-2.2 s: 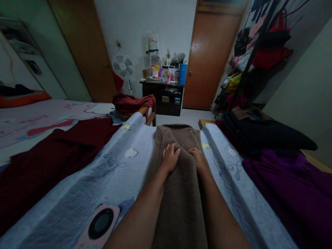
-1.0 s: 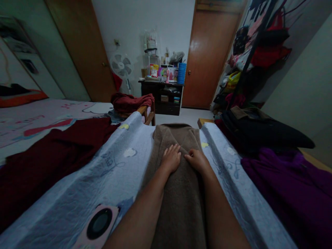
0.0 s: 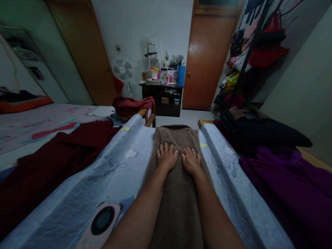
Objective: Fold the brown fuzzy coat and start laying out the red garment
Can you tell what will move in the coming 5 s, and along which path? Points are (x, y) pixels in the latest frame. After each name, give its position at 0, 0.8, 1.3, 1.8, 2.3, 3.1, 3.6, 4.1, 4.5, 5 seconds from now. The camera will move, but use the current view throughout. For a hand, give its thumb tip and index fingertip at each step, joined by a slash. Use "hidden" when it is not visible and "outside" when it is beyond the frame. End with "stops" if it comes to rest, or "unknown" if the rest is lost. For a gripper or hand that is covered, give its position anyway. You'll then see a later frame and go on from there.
brown fuzzy coat: (178, 180) (179, 180) (180, 179) (179, 177) (177, 173) stops
left hand: (177, 151)/(172, 145) (176, 147)/(176, 144) (182, 151)/(179, 145) (182, 152)/(180, 146) (181, 153)/(180, 146) (182, 152)/(179, 146) (182, 153)/(179, 146) (182, 152)/(179, 145) (174, 146)/(170, 142) (166, 148)/(165, 142)
right hand: (182, 155)/(184, 149) (184, 154)/(183, 150) (188, 152)/(192, 147) (189, 139)/(189, 134) (188, 134)/(188, 134) (188, 136)/(190, 132) (186, 134)/(189, 133) (187, 133)/(190, 130) (177, 139)/(176, 134) (176, 138)/(176, 136)

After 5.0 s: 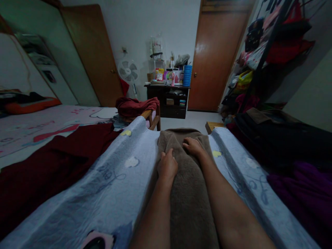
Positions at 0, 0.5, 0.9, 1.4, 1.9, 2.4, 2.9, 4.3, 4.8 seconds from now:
brown fuzzy coat: (185, 187) (185, 188) (184, 188) (184, 187) (184, 188) (187, 191) (187, 191) (187, 193) (186, 199)
left hand: (172, 157)/(171, 149) (170, 156)/(170, 150) (171, 158)/(170, 151) (171, 160)/(169, 151) (175, 156)/(177, 146) (176, 157)/(177, 148) (182, 157)/(178, 149) (180, 157)/(179, 150) (184, 164)/(186, 162)

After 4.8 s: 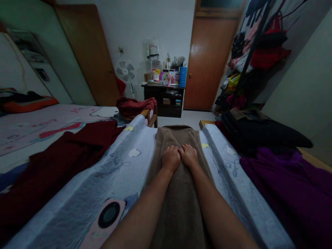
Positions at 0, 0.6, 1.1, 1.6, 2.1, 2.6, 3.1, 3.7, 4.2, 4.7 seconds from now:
brown fuzzy coat: (179, 178) (178, 180) (179, 185) (178, 189) (178, 191) (178, 191) (179, 193) (178, 194) (178, 198) (179, 202)
left hand: (177, 152)/(179, 151) (180, 185)/(179, 170) (168, 183)/(172, 172) (163, 195)/(164, 178) (162, 212)/(169, 194) (169, 215)/(174, 192) (184, 214)/(178, 196) outside/(197, 232) outside/(188, 224) outside/(183, 224)
right hand: (181, 149)/(182, 146) (180, 152)/(179, 147) (179, 171)/(179, 159) (180, 187)/(180, 174) (177, 200)/(176, 184) (178, 222)/(179, 197) (195, 226)/(186, 210) (211, 214)/(208, 195) outside/(194, 237) outside/(191, 248)

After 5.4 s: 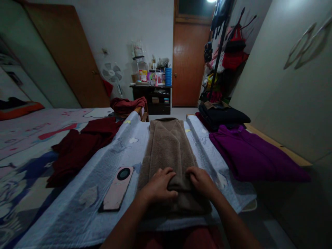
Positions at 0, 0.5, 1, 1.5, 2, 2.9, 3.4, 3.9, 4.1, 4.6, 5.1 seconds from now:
left hand: (175, 189)/(176, 175) (180, 178)/(180, 167) (179, 149)/(178, 142) (180, 148)/(178, 139) (180, 148)/(177, 139) (177, 146)/(174, 138) (177, 146)/(174, 138) (176, 171)/(175, 160) (174, 177)/(175, 166) (174, 177)/(174, 166) (172, 180)/(176, 173)
right hand: (190, 174)/(183, 171) (182, 155)/(182, 148) (180, 145)/(177, 137) (174, 135)/(174, 131) (171, 129)/(173, 126) (178, 138)/(178, 134) (181, 158)/(182, 150) (182, 166)/(181, 156) (182, 167)/(181, 157) (184, 180)/(182, 168) (188, 187)/(185, 176)

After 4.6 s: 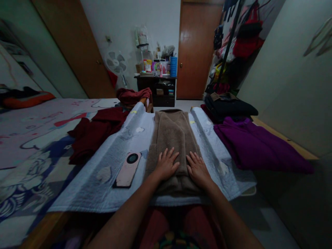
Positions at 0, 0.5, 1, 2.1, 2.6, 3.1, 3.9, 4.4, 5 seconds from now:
left hand: (178, 163)/(178, 153) (176, 165)/(180, 159) (179, 173)/(182, 166) (158, 174)/(165, 165) (159, 176)/(166, 166) (184, 184)/(184, 167) (184, 185)/(185, 169) (178, 177)/(181, 168) (168, 175)/(166, 163)
right hand: (188, 166)/(186, 156) (191, 172)/(188, 162) (184, 169)/(179, 161) (184, 171)/(180, 162) (187, 172)/(180, 163) (186, 172)/(180, 163) (193, 179)/(191, 169) (184, 171)/(178, 166) (185, 171)/(179, 166)

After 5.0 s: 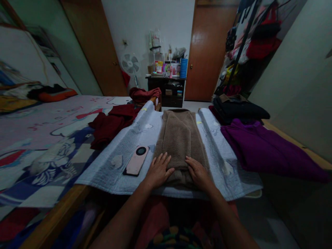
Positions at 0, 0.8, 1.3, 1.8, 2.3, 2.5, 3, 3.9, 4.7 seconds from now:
left hand: (173, 169)/(172, 157) (171, 148)/(168, 142) (169, 149)/(168, 142) (180, 168)/(180, 155) (166, 172)/(177, 157) (168, 171)/(176, 156) (165, 165)/(175, 159) (170, 166)/(174, 161) (170, 166)/(175, 163)

